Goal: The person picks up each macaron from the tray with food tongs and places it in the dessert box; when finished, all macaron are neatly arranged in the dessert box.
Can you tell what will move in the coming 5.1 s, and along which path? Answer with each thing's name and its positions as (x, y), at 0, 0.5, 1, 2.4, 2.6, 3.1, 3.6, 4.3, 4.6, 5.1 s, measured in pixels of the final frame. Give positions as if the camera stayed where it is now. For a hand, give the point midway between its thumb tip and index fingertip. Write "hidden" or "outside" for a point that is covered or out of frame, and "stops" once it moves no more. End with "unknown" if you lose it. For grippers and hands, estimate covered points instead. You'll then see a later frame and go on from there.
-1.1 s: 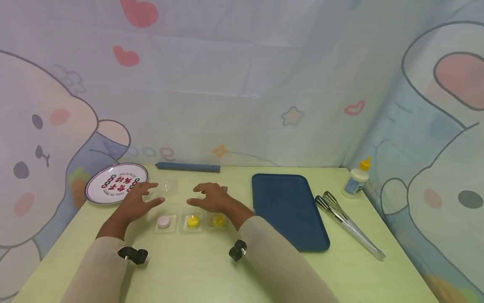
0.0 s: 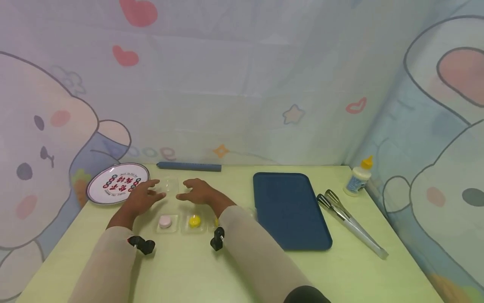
clear plastic dome lid: (170, 186) (170, 186) (170, 187) (173, 185) (174, 187) (173, 190) (174, 191) (172, 197) (170, 205) (168, 213)
left hand: (166, 186) (167, 185) (167, 184) (168, 182) (167, 181) (170, 181) (169, 184) (167, 194) (166, 200) (166, 208)
right hand: (183, 187) (179, 187) (177, 187) (185, 185) (185, 184) (183, 182) (184, 185) (181, 195) (180, 201) (177, 210)

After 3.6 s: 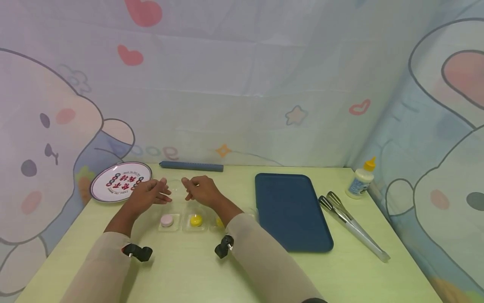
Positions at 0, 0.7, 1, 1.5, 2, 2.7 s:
clear plastic dome lid: (176, 190) (174, 196) (172, 204) (169, 212) (168, 216) (169, 217)
left hand: (171, 183) (169, 193) (168, 199) (167, 207) (167, 211) (168, 213)
right hand: (186, 184) (183, 194) (181, 200) (179, 209) (177, 213) (178, 214)

